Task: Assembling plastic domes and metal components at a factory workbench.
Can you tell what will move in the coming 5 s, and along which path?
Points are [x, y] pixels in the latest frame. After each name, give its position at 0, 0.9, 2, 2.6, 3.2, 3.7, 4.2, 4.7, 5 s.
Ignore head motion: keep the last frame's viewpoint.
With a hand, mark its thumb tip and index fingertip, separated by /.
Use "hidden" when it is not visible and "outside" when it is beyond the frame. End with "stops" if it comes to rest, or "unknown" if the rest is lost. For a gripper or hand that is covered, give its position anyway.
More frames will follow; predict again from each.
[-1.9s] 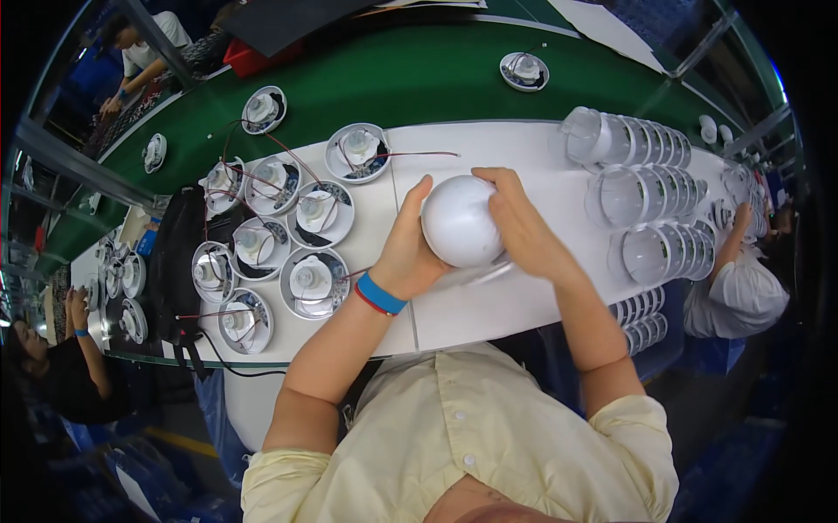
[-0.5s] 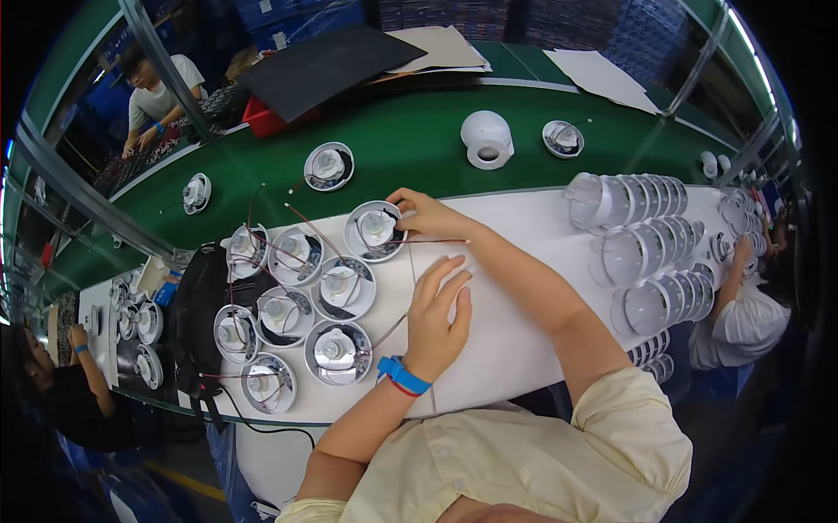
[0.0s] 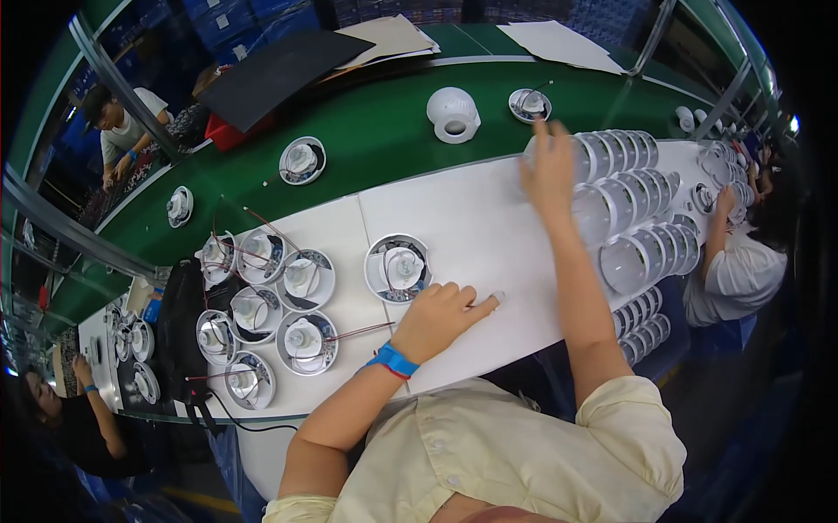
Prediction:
round shell with wired speaker: [398, 268] [401, 260] [401, 263] [414, 265] [412, 255] [384, 275] [360, 269] [375, 115] [460, 111]
white plastic dome: [547, 162] [495, 190] [479, 287] [500, 274] [452, 261] [432, 280] [426, 267] [405, 128] [438, 121]
left hand: [468, 314]/[488, 299] [437, 270]/[431, 269] [417, 274]/[398, 257] [405, 288]/[388, 258] [438, 288]/[416, 247] [373, 254]/[416, 234] [381, 240]/[423, 244] [429, 282]/[427, 258] [446, 313]/[451, 298]
right hand: [527, 157]/[536, 123] [505, 188]/[507, 165] [491, 309]/[473, 243] [490, 296]/[501, 234] [437, 293]/[483, 229] [424, 311]/[450, 248] [430, 243]/[421, 229] [397, 102]/[419, 102] [350, 245]/[365, 223]

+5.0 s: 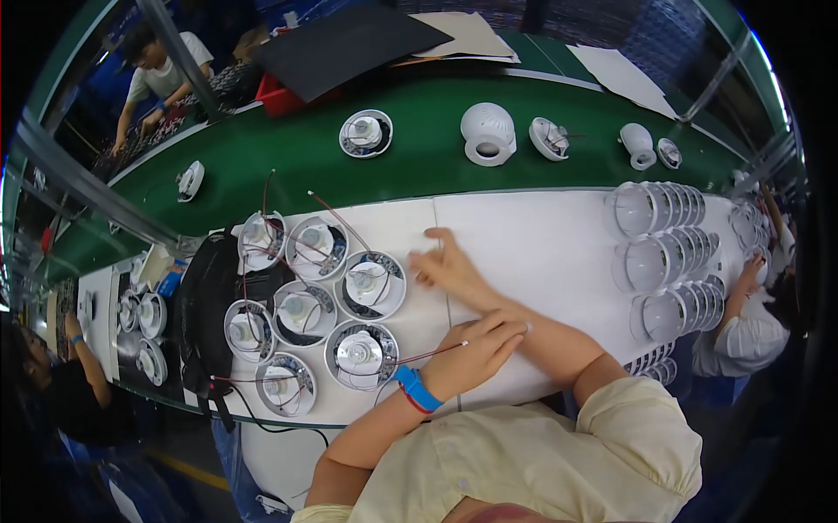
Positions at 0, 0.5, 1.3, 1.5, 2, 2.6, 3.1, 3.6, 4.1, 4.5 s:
round shell with wired speaker: [371, 285] [491, 251] [515, 301] [511, 301] [508, 292] [500, 293] [494, 308] [486, 313] [485, 287] [481, 303]
white plastic dome: [642, 263] [642, 263] [633, 272] [594, 298] [551, 332] [550, 337] [564, 324] [551, 328] [524, 303] [508, 308]
left hand: [516, 340]/[522, 326] [442, 267]/[434, 252] [528, 308]/[553, 300] [529, 311]/[538, 309] [533, 305]/[533, 305] [532, 311]/[534, 308] [477, 305]/[464, 281] [467, 327]/[465, 287] [506, 317]/[489, 271] [479, 288]/[500, 265]
right hand: [415, 249]/[430, 228] [501, 222]/[489, 227] [639, 264]/[646, 244] [600, 315]/[616, 267] [595, 330]/[550, 277] [581, 345]/[547, 288] [568, 349]/[560, 288] [555, 356]/[565, 290] [510, 335]/[568, 283] [510, 338]/[548, 281]

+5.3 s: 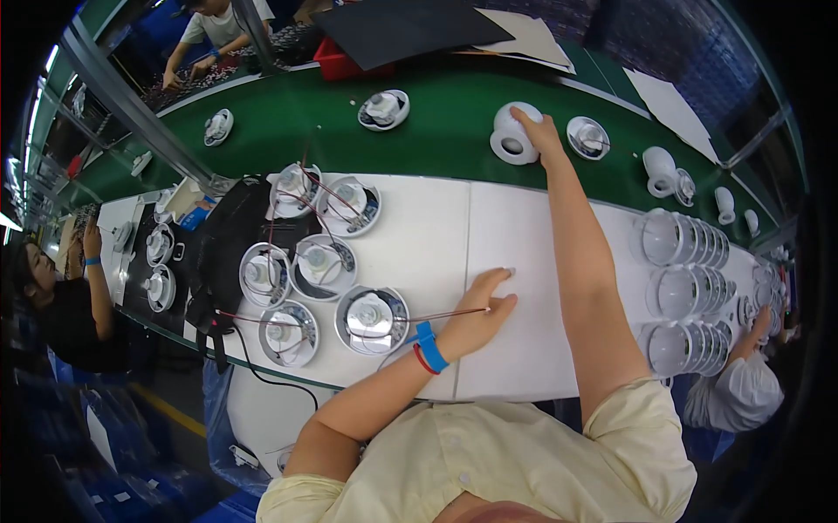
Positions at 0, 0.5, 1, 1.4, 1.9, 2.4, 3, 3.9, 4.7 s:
round shell with wired speaker: [519, 118] [553, 125] stops
white plastic dome: [516, 136] [551, 143] stops
round shell with wired speaker: [348, 205] [359, 201] [494, 284] [497, 281] [494, 267] [493, 265] [491, 265] [478, 282] [496, 281]
white plastic dome: [660, 237] [660, 237] [660, 237] [653, 237] [602, 259] [563, 325] [570, 334] [575, 311] [589, 317]
left hand: [516, 303]/[511, 272] [482, 274]/[485, 266] [476, 229]/[463, 204] [522, 270]/[531, 252] [529, 281]/[529, 281] [536, 291]/[535, 287] [541, 301]/[543, 295] [461, 299]/[444, 252] [492, 307]/[492, 266]
right hand: [516, 116]/[550, 112] [384, 188]/[381, 189] [537, 254]/[536, 238] [664, 241]/[666, 216] [607, 275]/[612, 227] [589, 335]/[549, 269] [590, 335]/[547, 277] [557, 321]/[563, 268] [547, 339]/[604, 289]

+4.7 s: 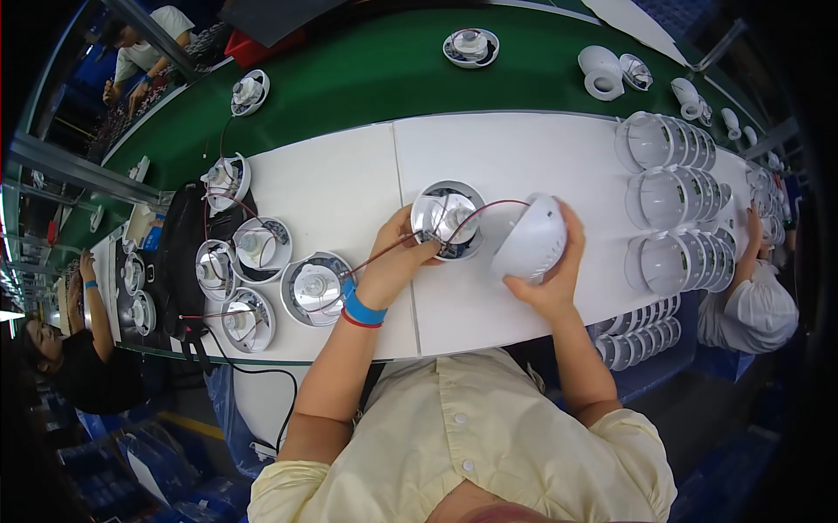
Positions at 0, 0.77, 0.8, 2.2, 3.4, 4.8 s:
round shell with wired speaker: [446, 220] [452, 213] [451, 214] [436, 196] [442, 186] [600, 58]
white plastic dome: [530, 241] [522, 195] [522, 195] [522, 195] [478, 185] [596, 71]
left hand: [439, 249]/[433, 205] [460, 257]/[431, 203] [461, 257]/[432, 203] [428, 226]/[416, 185] [468, 233]/[446, 168] [424, 349]/[444, 321]
right hand: [506, 273]/[561, 205] [477, 252]/[476, 241] [478, 253]/[476, 241] [493, 256]/[505, 229] [469, 211]/[503, 149] [333, 222]/[329, 210]

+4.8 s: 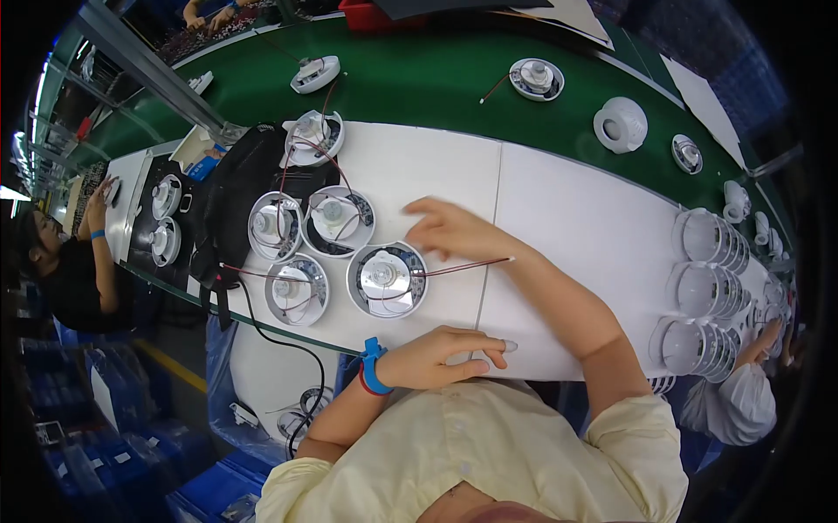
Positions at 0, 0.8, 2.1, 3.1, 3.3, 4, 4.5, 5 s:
round shell with wired speaker: [388, 278] [490, 266] [505, 262] [514, 244] [512, 243] [505, 252] [494, 264] [507, 254]
white plastic dome: [678, 346] [678, 346] [682, 345] [572, 309] [570, 311] [562, 325] [572, 299] [563, 302]
left hand: [484, 366]/[510, 345] [531, 323]/[547, 319] [557, 292]/[557, 291] [549, 270]/[545, 269] [546, 274]/[545, 269] [535, 279]/[537, 265] [481, 291]/[457, 227] [498, 285]/[488, 237]
right hand: [423, 217]/[416, 202] [617, 272]/[634, 250] [690, 331]/[703, 321] [601, 328]/[570, 250] [587, 335]/[571, 255] [589, 341]/[559, 266] [543, 322]/[595, 266] [535, 333]/[593, 273]

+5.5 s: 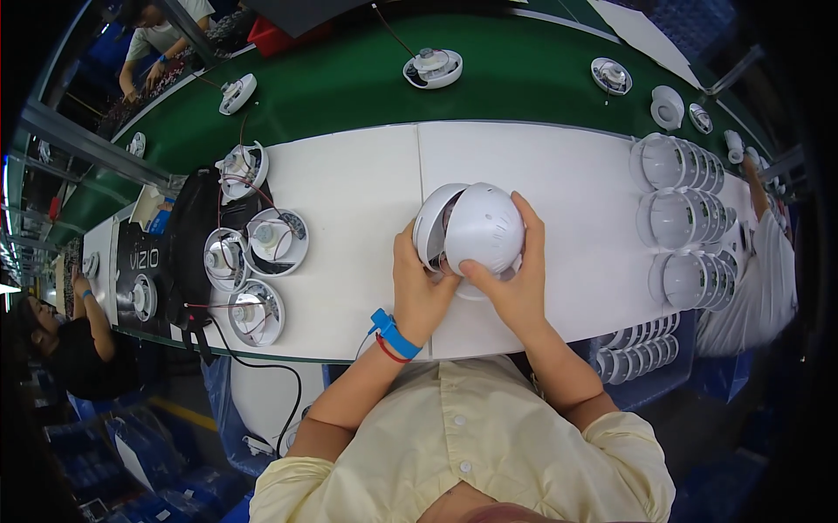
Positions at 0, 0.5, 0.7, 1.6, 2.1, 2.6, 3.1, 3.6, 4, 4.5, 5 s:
round shell with wired speaker: [437, 229] [428, 232] [428, 228] [428, 212] [430, 212] [438, 221] [432, 220] [428, 222] [428, 214] [431, 219] [426, 227]
white plastic dome: [484, 231] [472, 238] [467, 229] [502, 227] [517, 250] [509, 253] [498, 256] [498, 256] [509, 212] [474, 227] [459, 232]
left hand: [455, 263]/[424, 216] [415, 232]/[436, 202] [401, 217]/[433, 188] [418, 221]/[435, 186] [432, 251]/[399, 184] [441, 257]/[416, 186] [438, 256]/[411, 191] [436, 256]/[411, 198] [437, 248]/[398, 194] [456, 254]/[410, 193] [402, 222]/[432, 187]
right hand: [462, 270]/[515, 200] [456, 280]/[499, 199] [457, 272]/[493, 186] [492, 249]/[529, 177] [500, 282]/[554, 222] [461, 244]/[456, 227] [463, 234]/[465, 216] [507, 286]/[511, 217] [494, 252]/[548, 180] [472, 269]/[501, 179] [454, 275]/[494, 182]

